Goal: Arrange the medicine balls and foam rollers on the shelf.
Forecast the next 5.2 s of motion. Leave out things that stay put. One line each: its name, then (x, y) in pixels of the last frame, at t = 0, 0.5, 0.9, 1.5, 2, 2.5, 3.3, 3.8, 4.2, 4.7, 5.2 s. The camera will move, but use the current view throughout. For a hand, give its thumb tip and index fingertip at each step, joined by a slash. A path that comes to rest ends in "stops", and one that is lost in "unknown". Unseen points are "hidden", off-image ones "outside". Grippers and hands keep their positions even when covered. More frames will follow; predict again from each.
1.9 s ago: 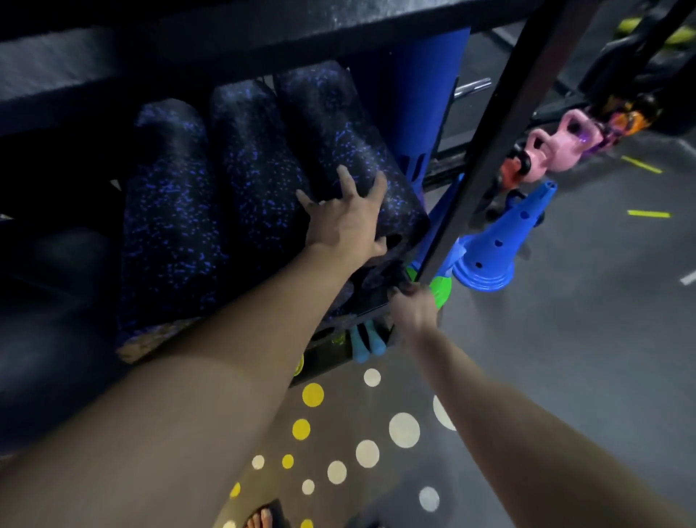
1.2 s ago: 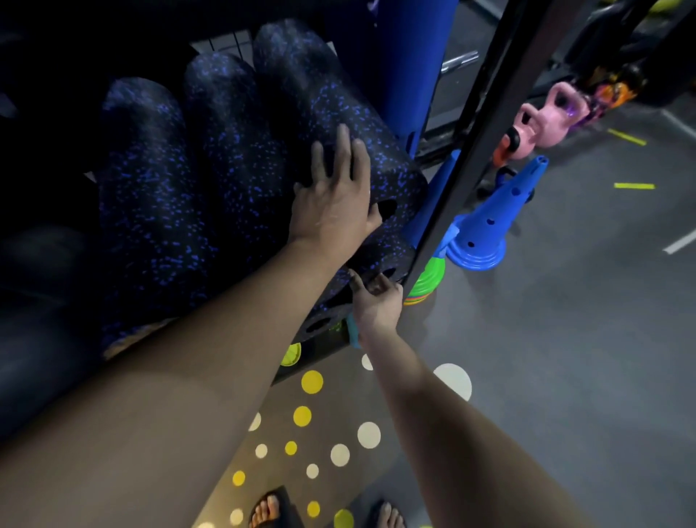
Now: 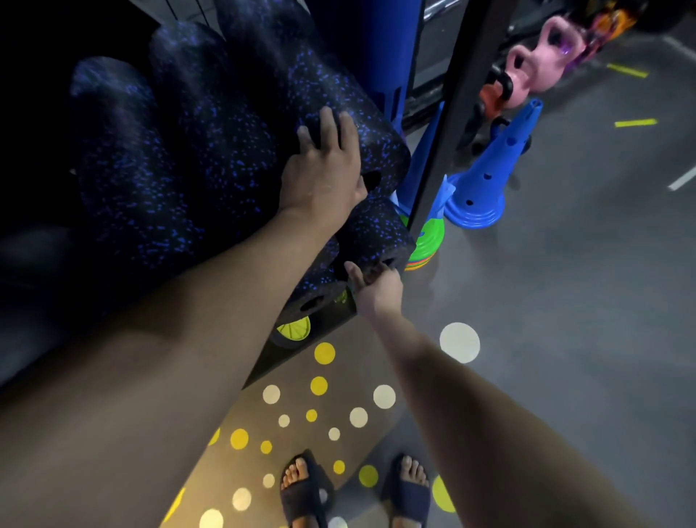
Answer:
black foam roller with blue speckles: (321, 93) (316, 89) (315, 89) (318, 85) (318, 82) (317, 88) (316, 84) (319, 93) (327, 110) stops
black foam roller with blue speckles: (373, 231) (372, 232) (366, 225) (372, 218) (371, 217) (374, 232) (372, 249) stops
black foam roller with blue speckles: (316, 281) (316, 281) (316, 281) (316, 281) (316, 281) (316, 281) (315, 273) (327, 287) (318, 303) stops
left hand: (351, 178)/(333, 112) (353, 178)/(335, 111) (350, 174)/(331, 109) (349, 171)/(324, 106) (351, 169)/(327, 102) (354, 172)/(332, 106) (354, 168)/(331, 100) (360, 178)/(344, 111) (302, 187)/(289, 135) (186, 314)/(193, 242) (168, 317)/(172, 244)
right hand: (344, 261)/(359, 278) (320, 307)/(387, 264) (319, 303)/(378, 253) (341, 235)/(362, 247) (339, 244)/(365, 251) (346, 279)/(371, 276) (318, 304)/(330, 311) (290, 313)/(302, 323) (272, 343)/(286, 361) (208, 355)/(212, 350) (183, 358)/(217, 358)

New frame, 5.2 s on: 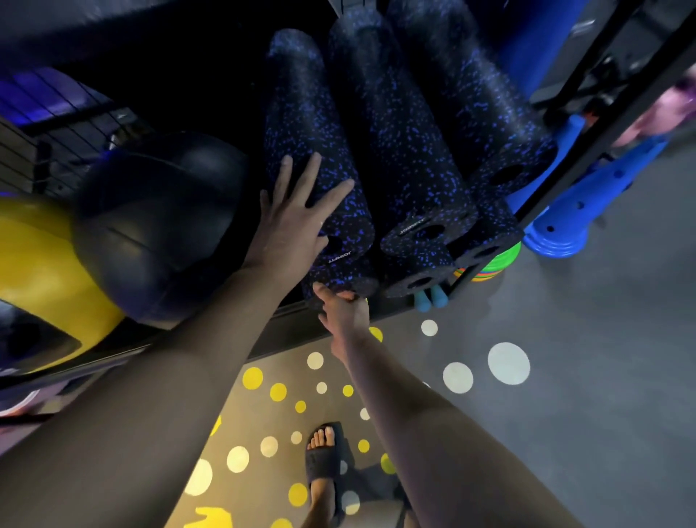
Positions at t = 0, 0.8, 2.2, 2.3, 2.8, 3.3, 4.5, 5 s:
black foam roller with blue speckles: (476, 93) (476, 93) (489, 88) (494, 94) (494, 92) (515, 119) (533, 110) (550, 135)
black foam roller with blue speckles: (400, 131) (404, 131) (509, 105) stops
black foam roller with blue speckles: (346, 280) (349, 311) stops
left hand: (316, 240)/(345, 178) (338, 288)/(365, 227) (425, 244)/(432, 184) (422, 244)/(430, 185) (412, 242)/(420, 190) (415, 242)/(423, 186) (418, 242)/(459, 182) (336, 277)/(320, 219)
right hand: (309, 281)/(321, 295) (425, 241)/(422, 256) (521, 134)/(519, 165) (529, 153)/(526, 173) (514, 113)/(501, 146) (538, 184)/(531, 202) (544, 173)/(531, 216) (465, 239)/(436, 199)

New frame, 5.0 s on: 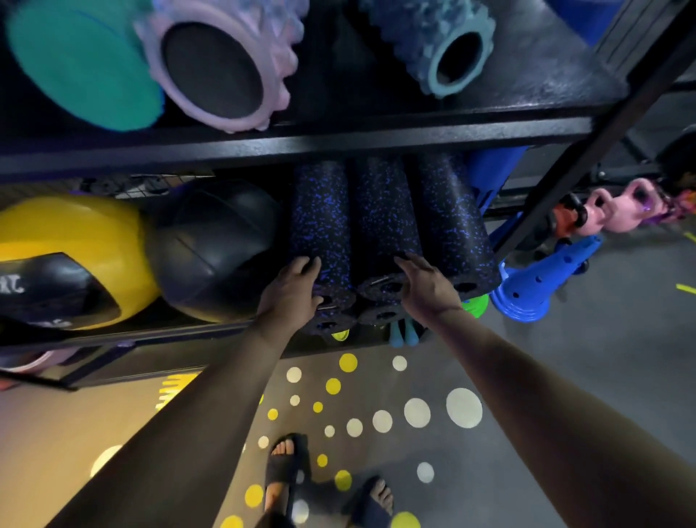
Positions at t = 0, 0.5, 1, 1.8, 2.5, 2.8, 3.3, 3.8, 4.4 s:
lilac knobbly foam roller: (228, 49) (228, 49) outside outside outside outside outside outside outside
smooth green foam roller: (87, 60) (87, 60) (87, 60) (87, 60) outside outside outside outside outside
small teal knobbly foam roller: (430, 38) (430, 38) (405, 31) (450, 4) (468, 9) (549, 5) outside outside outside
left hand: (322, 296)/(319, 256) (216, 11)/(206, 6) (318, 114)/outside (328, 4)/outside outside (559, 16)/outside (437, 51)/outside (344, 78)/outside outside
right hand: (409, 286)/(396, 257) (400, 57)/(394, 77) (408, 34)/outside outside (462, 18)/(507, 26) (581, 9)/(595, 8) outside (497, 4)/outside outside

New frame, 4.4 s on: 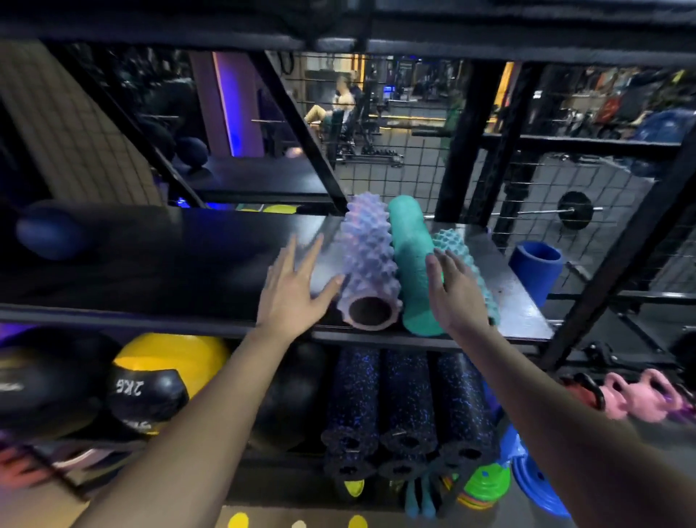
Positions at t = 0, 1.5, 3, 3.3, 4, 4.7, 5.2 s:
small blue ball: (52, 231) outside outside (3, 267) (14, 264) stops
left hand: (339, 278)/(318, 235) outside outside outside outside (7, 411)/(19, 402) outside
right hand: (430, 258)/(436, 255) outside/(20, 222) outside outside/(11, 229) (56, 300)/(65, 296) (121, 433)/(125, 428) (67, 468)/(77, 462)

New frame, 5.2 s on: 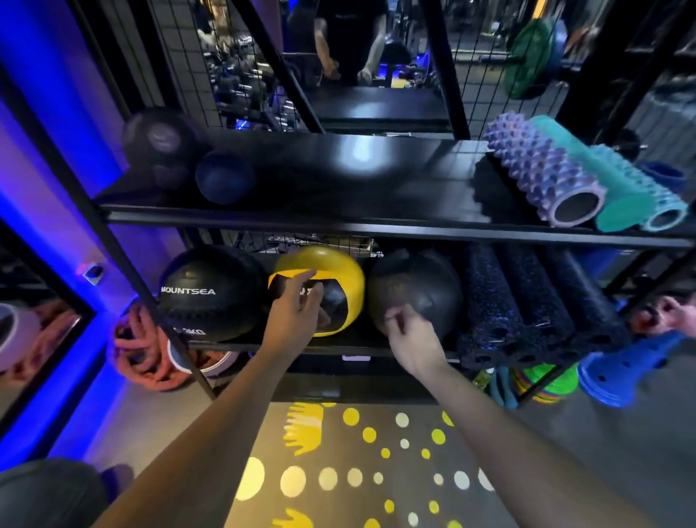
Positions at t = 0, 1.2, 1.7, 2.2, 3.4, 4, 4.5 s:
smooth black foam roller: hidden (409, 229) (409, 229) (412, 222) (493, 271) (532, 276) (535, 280)
left hand: (317, 283)/(319, 272) (327, 337)/(316, 317) (405, 262)/(396, 252) (421, 265)/(401, 257) (485, 291)/(480, 268) (528, 297)/(540, 275) (526, 306)/(527, 275)
right hand: (391, 315)/(387, 315) (385, 320)/(396, 305) (426, 254)/(436, 245) (403, 210)/(419, 198) (514, 278)/(515, 280) (578, 287)/(557, 282) (584, 300)/(577, 297)

